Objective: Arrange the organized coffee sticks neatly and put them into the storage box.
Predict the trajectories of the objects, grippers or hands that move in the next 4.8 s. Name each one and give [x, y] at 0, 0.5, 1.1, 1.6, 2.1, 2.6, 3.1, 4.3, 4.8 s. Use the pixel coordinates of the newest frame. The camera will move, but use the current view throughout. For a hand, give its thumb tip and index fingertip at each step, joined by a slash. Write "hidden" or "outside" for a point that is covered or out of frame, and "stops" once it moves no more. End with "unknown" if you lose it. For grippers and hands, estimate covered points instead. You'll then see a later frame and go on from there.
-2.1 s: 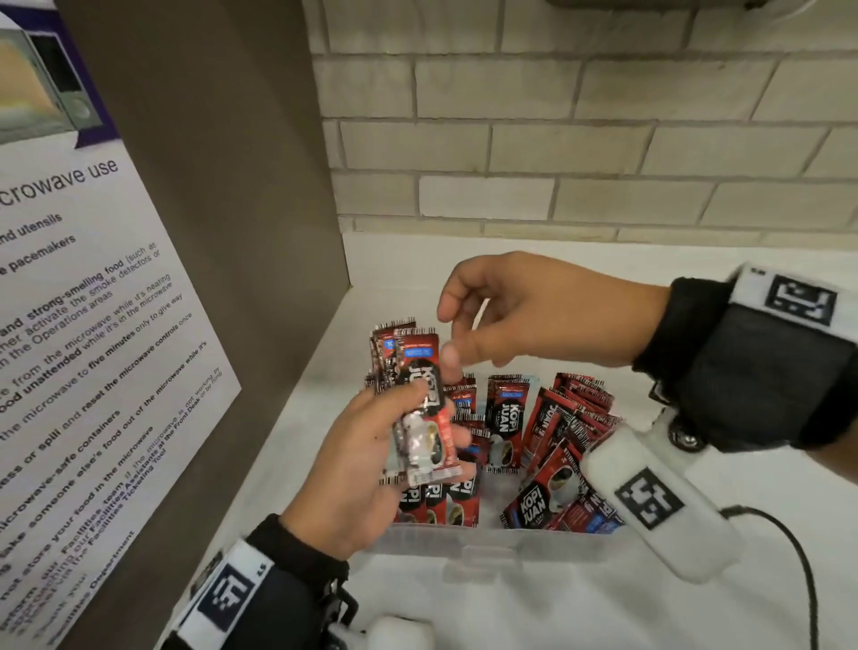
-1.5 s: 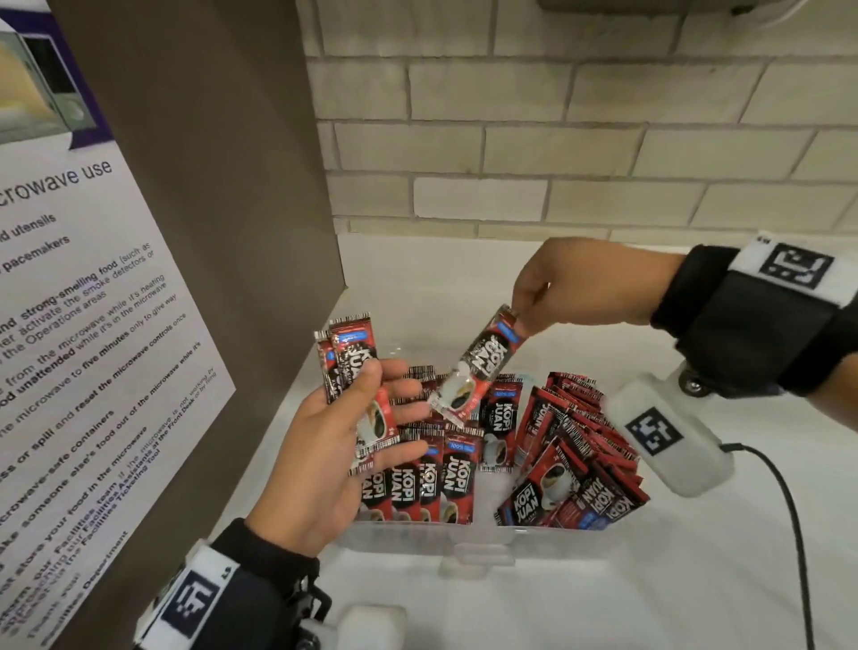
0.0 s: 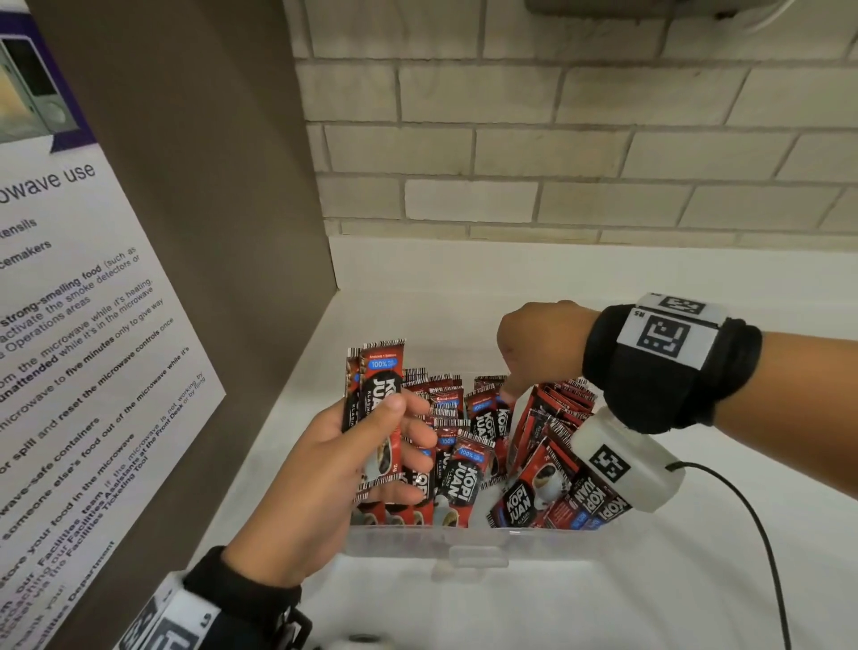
red and black coffee stick: [382, 410] [300, 397] [304, 407] [297, 401] [289, 396] [302, 395] [305, 398] [309, 398] [330, 404]
red and black coffee stick: [355, 397] [264, 392] [266, 401] [259, 392] [251, 387] [266, 387] [269, 388] [274, 387] [295, 391]
red and black coffee stick: [464, 480] [451, 489] [442, 481] stops
left hand: [402, 401]/[429, 409] [316, 375]/[352, 379] [322, 384]/[357, 387] [316, 375]/[349, 382] [308, 380]/[339, 382] [320, 381]/[351, 383] [327, 381]/[353, 382] [331, 385]/[356, 383] [346, 385]/[374, 390]
right hand: [489, 394]/[526, 369] [444, 455]/[455, 453] [436, 495]/[427, 477] [502, 328]/[486, 323] [482, 387]/[493, 374] [492, 398]/[486, 375] [489, 404]/[483, 379] [471, 389]/[484, 354] unknown

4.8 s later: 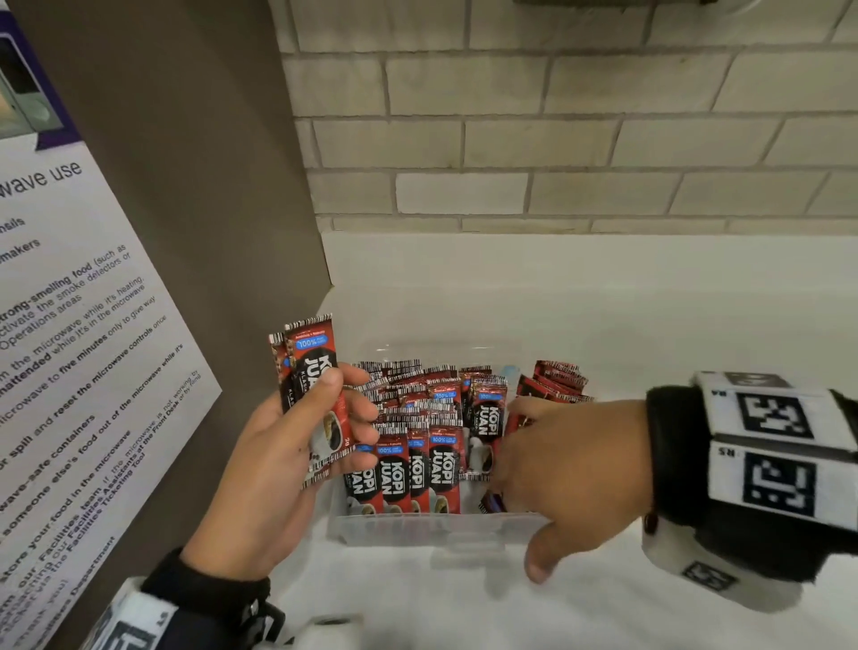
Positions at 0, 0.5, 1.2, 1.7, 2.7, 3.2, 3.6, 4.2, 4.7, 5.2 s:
red and black coffee stick: [322, 393] [336, 392] [471, 335] [483, 425] [483, 443] hidden hidden hidden hidden hidden
red and black coffee stick: [287, 381] [303, 374] [335, 387] [304, 394] [491, 364] [483, 434] [475, 441] hidden hidden hidden
bunch of red and black coffee sticks: [538, 468] [538, 468] [538, 468] [538, 468] [538, 468] [538, 468] [538, 468] [582, 452] [588, 450] [585, 460]
left hand: [338, 375]/[367, 381] [353, 378]/[385, 382] [347, 345]/[401, 362] [318, 358]/[365, 367] [354, 381]/[366, 341] [327, 399]/[342, 375] [414, 439]/[437, 424] [555, 470]/[530, 383] [569, 474]/[543, 439] [566, 466]/[558, 424]

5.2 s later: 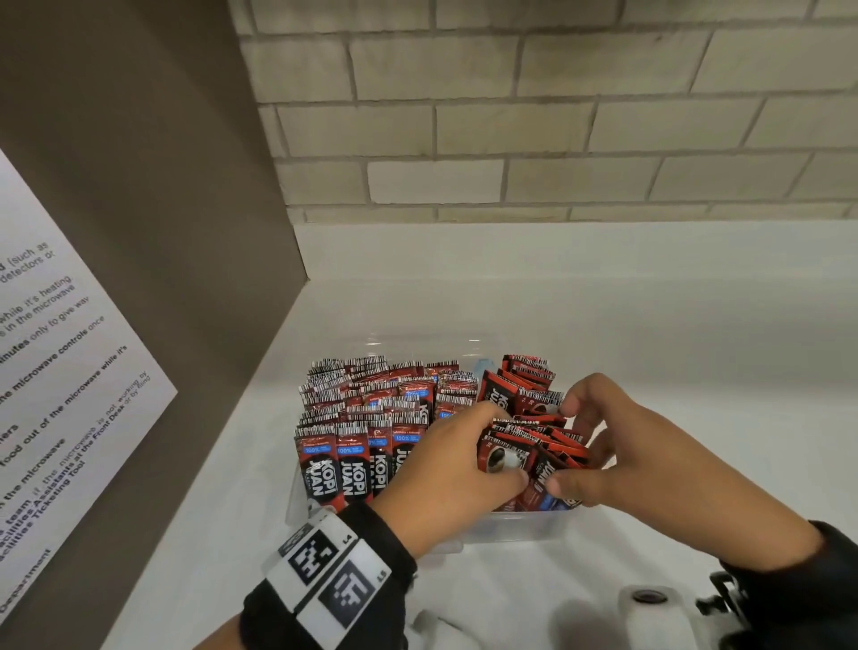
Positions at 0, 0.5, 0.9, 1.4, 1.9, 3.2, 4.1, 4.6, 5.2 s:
bunch of red and black coffee sticks: [531, 462] [544, 464] [535, 466] [519, 448] [479, 428] [319, 395] [321, 396] [268, 393] [205, 417]
red and black coffee stick: hidden hidden hidden hidden [457, 464] [312, 429] [316, 428] [275, 421] [231, 437]
left hand: [529, 463]/[522, 420] [572, 497]/[565, 436] [551, 465]/[556, 419] [539, 453]/[544, 416] [498, 427]/[491, 374] [327, 404]/[335, 342] [329, 401]/[337, 339] [272, 361]/[283, 329] [221, 381]/[240, 347]
right hand: [541, 486]/[554, 418] [567, 516]/[581, 441] [582, 408]/[592, 401] [529, 390]/[480, 378] [520, 410]/[514, 403] [522, 424]/[500, 438] [489, 377]/[466, 345] [443, 447]/[443, 429] [418, 439]/[395, 416]

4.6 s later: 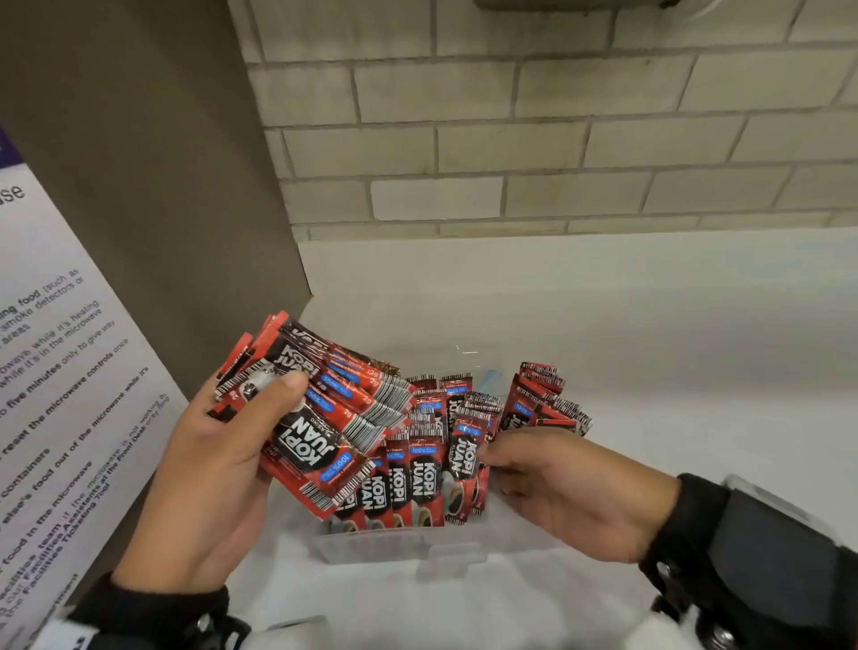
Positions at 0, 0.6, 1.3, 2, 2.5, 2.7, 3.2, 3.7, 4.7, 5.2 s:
bunch of red and black coffee sticks: [312, 409] [269, 425] [266, 421] [253, 429] [274, 428] [289, 431] [362, 411] [371, 408] [348, 429] [349, 458]
red and black coffee stick: [303, 437] [251, 458] [248, 454] [238, 467] [259, 464] [276, 468] [351, 438] [389, 389] [364, 404] [395, 412]
left hand: [302, 378]/[306, 346] [250, 399]/[264, 365] [243, 400]/[265, 358] [235, 410]/[248, 368] [257, 405]/[270, 365] [280, 411]/[287, 364] [373, 373]/[364, 333] [389, 404]/[378, 347] [399, 417]/[397, 372] [402, 466]/[420, 394]
right hand: [465, 458]/[462, 440] [437, 450]/[414, 429] [439, 456]/[413, 422] [417, 497]/[413, 470] [436, 493]/[402, 462] [463, 486]/[421, 446] [349, 503]/[363, 365] [355, 475]/[331, 400] [350, 378]/[360, 329] [373, 335]/[371, 322]

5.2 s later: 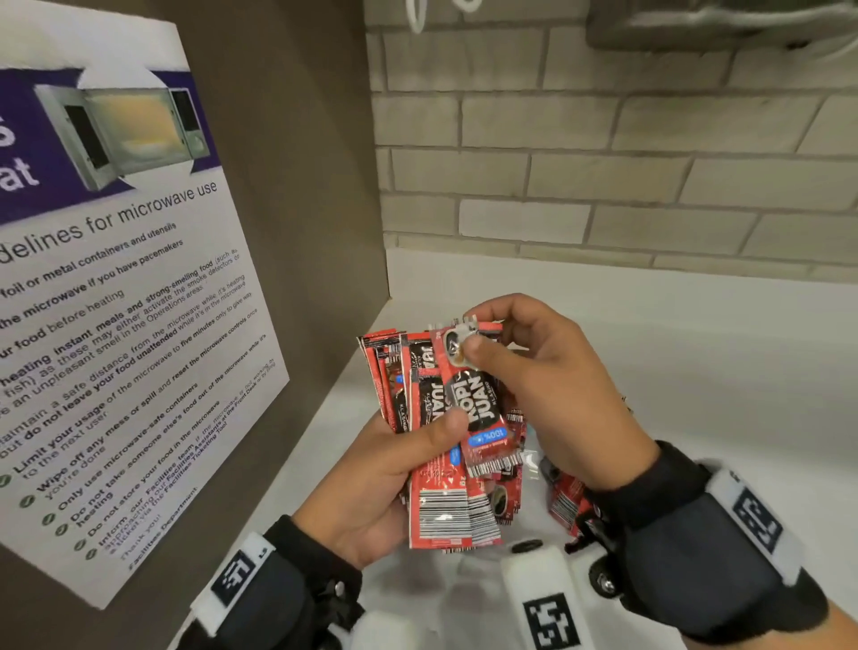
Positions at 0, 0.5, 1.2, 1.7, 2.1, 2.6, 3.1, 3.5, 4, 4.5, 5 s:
bunch of red and black coffee sticks: [429, 432] [399, 403] [411, 402] [337, 376] [331, 383] [384, 404] [396, 410] [403, 402] [395, 401] [363, 390] [355, 391]
red and black coffee stick: [476, 398] [495, 378] [481, 405] [538, 458] [507, 472] [514, 486] [514, 486] [514, 486] [514, 486] hidden hidden
red and black coffee stick: hidden hidden hidden hidden hidden [417, 363] [499, 345] [550, 359] [485, 405] [528, 480] [520, 479]
left hand: [479, 443]/[494, 391] [458, 410]/[448, 370] [472, 401]/[457, 354] [381, 375]/[374, 336] [369, 385]/[364, 347] [436, 406]/[427, 363] [448, 414]/[443, 379] [449, 408]/[448, 366] [439, 393]/[432, 354] [401, 383]/[402, 353] [395, 388]/[393, 348]
right hand: [458, 333]/[459, 321] [522, 352]/[504, 312] [456, 382]/[464, 382] [538, 427]/[512, 402] [502, 440]/[506, 414] [474, 345]/[490, 348] [496, 330]/[487, 310] [538, 301]/[508, 330] [472, 369]/[475, 343] [530, 453]/[518, 422] [519, 452]/[508, 408]

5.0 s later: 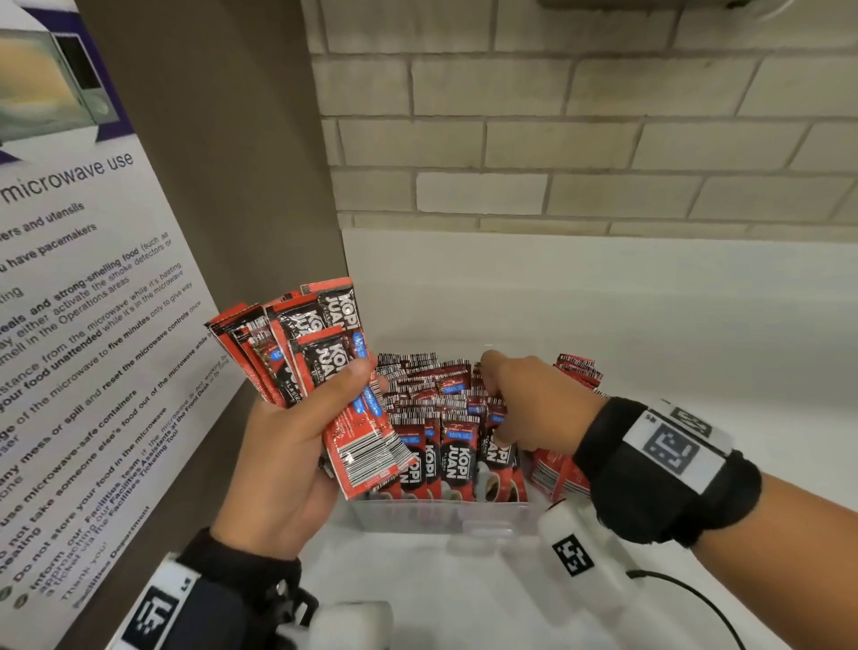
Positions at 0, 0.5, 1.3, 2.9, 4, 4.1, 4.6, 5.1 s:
bunch of red and black coffee sticks: [322, 382] [319, 383] [319, 380] [326, 387] [315, 385] [315, 385] [310, 385] [301, 381]
red and black coffee stick: hidden hidden [491, 436] [496, 454] stops
red and black coffee stick: [499, 453] [497, 458] hidden [520, 445] [531, 464] [536, 464] [521, 446] [524, 446]
left hand: [366, 375]/[359, 333] [368, 383]/[362, 337] [374, 380]/[361, 333] [371, 387]/[366, 348] [374, 387]/[360, 342] [373, 387]/[354, 343] [375, 387]/[352, 338] [344, 379]/[349, 337]
right hand: [496, 427]/[483, 384] [489, 440]/[491, 394] [454, 475]/[509, 508] [518, 443]/[537, 466] [542, 401]/[524, 425] [538, 399]/[512, 413] [536, 378]/[498, 391] [526, 394]/[517, 389]

